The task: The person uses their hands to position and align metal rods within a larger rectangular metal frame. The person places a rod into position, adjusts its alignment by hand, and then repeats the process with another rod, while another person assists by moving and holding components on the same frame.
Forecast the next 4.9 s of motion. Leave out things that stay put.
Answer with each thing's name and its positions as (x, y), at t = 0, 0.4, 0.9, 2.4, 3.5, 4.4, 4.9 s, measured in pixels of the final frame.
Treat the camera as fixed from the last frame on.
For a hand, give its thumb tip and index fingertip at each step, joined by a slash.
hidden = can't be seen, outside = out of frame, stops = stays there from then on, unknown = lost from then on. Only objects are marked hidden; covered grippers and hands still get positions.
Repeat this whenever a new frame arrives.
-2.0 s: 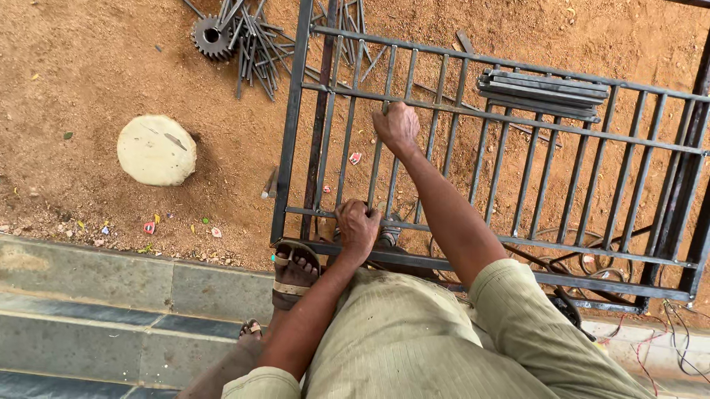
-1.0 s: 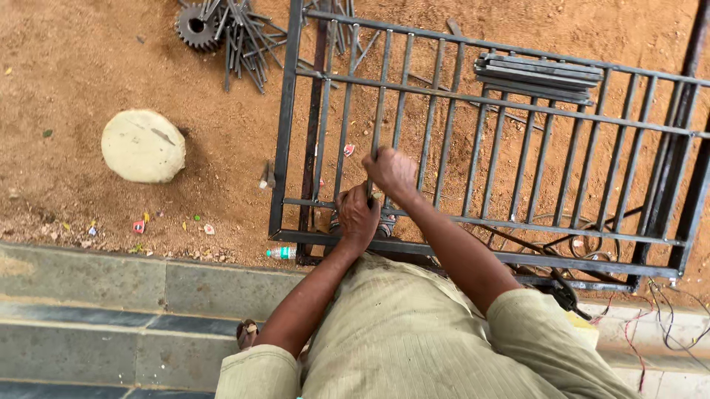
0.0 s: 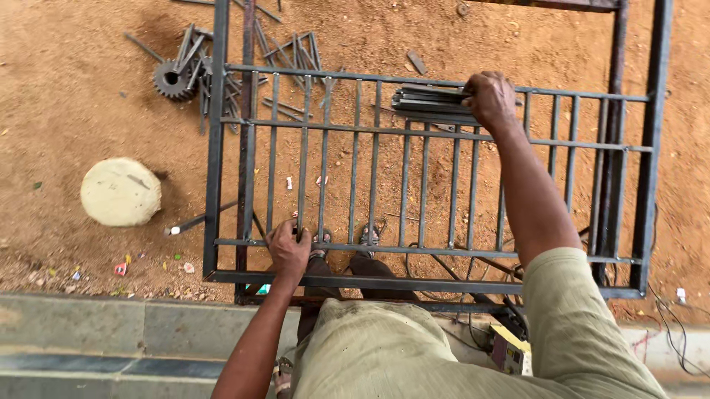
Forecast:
square steel rod: (302, 183) (312, 183) (315, 188) (311, 186) (314, 178) stops
square steel rod: (442, 89) (413, 117) (335, 188) (331, 186) (334, 177) stops
left hand: (305, 230)/(297, 224) (316, 227)/(310, 224) (315, 220)/(309, 207) (313, 222)/(306, 202) stops
right hand: (465, 102)/(467, 92) (430, 145)/(428, 144) (334, 198)/(340, 196) (327, 192)/(334, 192) (332, 185)/(336, 186) (330, 181)/(336, 184) (326, 179)/(336, 176)

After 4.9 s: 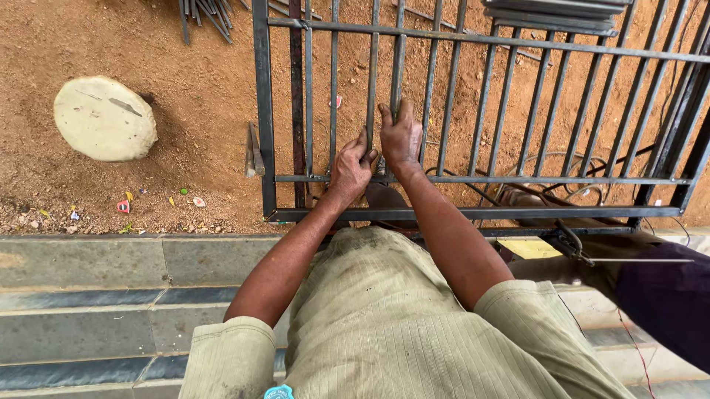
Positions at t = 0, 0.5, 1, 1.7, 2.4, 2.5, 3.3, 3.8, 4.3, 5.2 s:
right hand: (385, 107)/(392, 103) (380, 112)/(390, 119) (385, 107)/(394, 104) (387, 108)/(388, 115) (385, 107)/(392, 112) (383, 108)/(391, 110) (388, 132)/(392, 131) (386, 132)/(397, 125) (384, 132)/(391, 131) (385, 132)/(396, 124)

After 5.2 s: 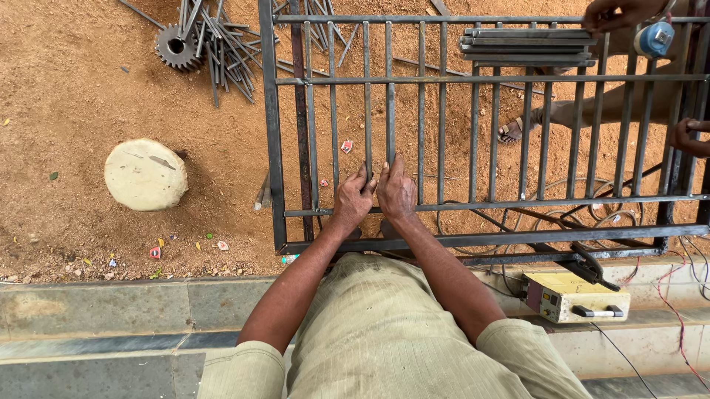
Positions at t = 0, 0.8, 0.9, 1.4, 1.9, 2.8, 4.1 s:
right hand: (386, 165)/(396, 157) (388, 164)/(397, 156) (388, 165)/(399, 154) (387, 162)/(397, 153) (385, 161)/(395, 161) (394, 104)/(380, 131) (388, 89)/(389, 104)

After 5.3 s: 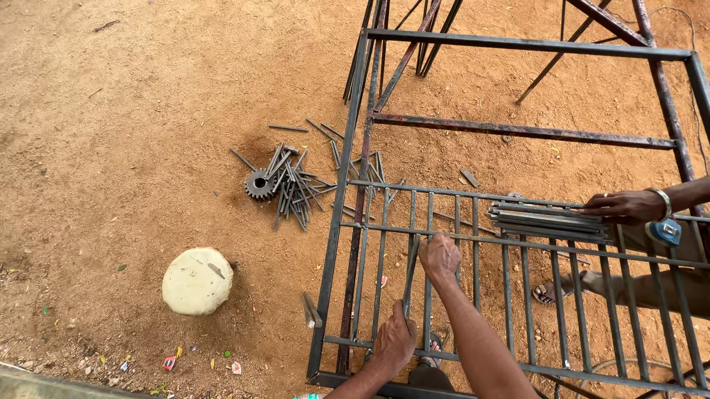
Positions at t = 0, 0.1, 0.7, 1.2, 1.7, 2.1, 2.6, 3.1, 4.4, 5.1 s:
right hand: (430, 243)/(433, 251) (431, 242)/(433, 250) (429, 245)/(432, 251) (420, 233)/(429, 233) (413, 333)/(428, 332) (417, 343)/(425, 346) (412, 343)/(426, 344) (416, 344)/(427, 352) (413, 344)/(420, 346) (412, 346)/(422, 348)

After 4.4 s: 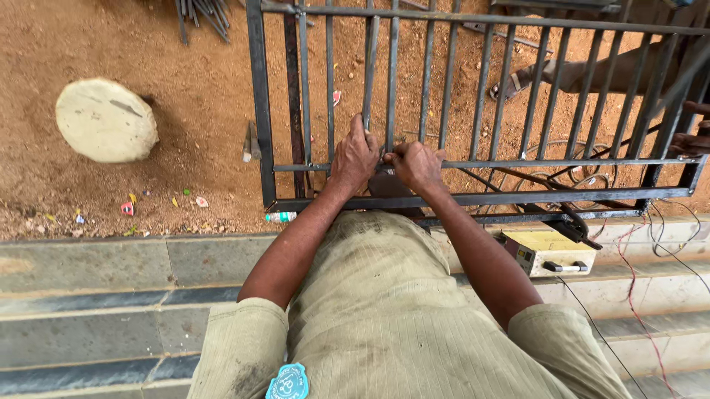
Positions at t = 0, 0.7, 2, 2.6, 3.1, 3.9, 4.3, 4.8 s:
square steel rod: (368, 89) (405, 91) (383, 98) (382, 93) (389, 89) (382, 74) (376, 72) (379, 84)
square steel rod: hidden hidden hidden hidden hidden hidden outside (483, 32)
left hand: (367, 135)/(359, 118) (369, 135)/(361, 120) (362, 122)/(355, 131) (356, 85)/(345, 87) (352, 107)/(342, 104) (345, 157)/(334, 149) (343, 154)/(334, 149) (344, 136)/(333, 134)
right hand: (386, 155)/(392, 156) (385, 156)/(395, 157) (433, 169)/(436, 167) (469, 174)/(471, 171) (472, 156)/(473, 154) outside outside (507, 45)/(506, 40)

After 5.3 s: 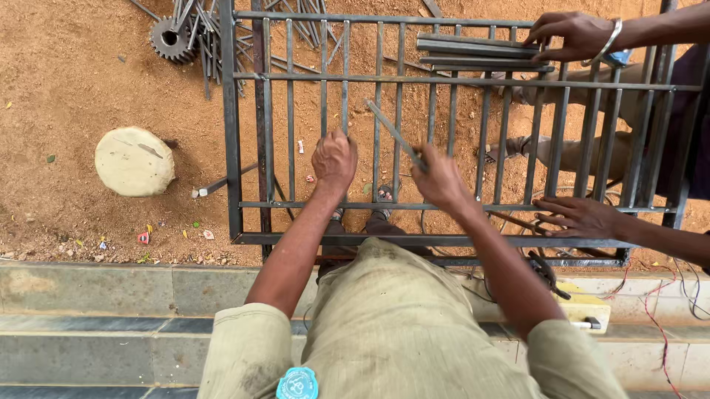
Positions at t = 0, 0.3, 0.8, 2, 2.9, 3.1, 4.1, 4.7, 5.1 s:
square steel rod: (344, 135) (346, 132) (336, 138) (338, 152) (339, 148) (338, 147) (327, 150) (332, 158) (337, 157)
square steel rod: (399, 139) (380, 93) hidden (381, 93) hidden hidden hidden (421, 160) (446, 159)
left hand: (350, 139)/(341, 143) (351, 134)/(340, 135) (343, 126)/(337, 127) (343, 122)/(338, 124) (345, 122)/(341, 126) (348, 124)/(338, 123) (338, 132)/(325, 130) (328, 125)/(324, 130) (335, 142)/(328, 144)
right hand: (417, 163)/(416, 159) (398, 95)/(415, 99) (325, 93)/(348, 89) (398, 89)/(411, 108) (348, 93)/(371, 100) (327, 95)/(346, 97) (332, 97)/(341, 103) (438, 189)/(441, 173) (453, 194)/(459, 176)

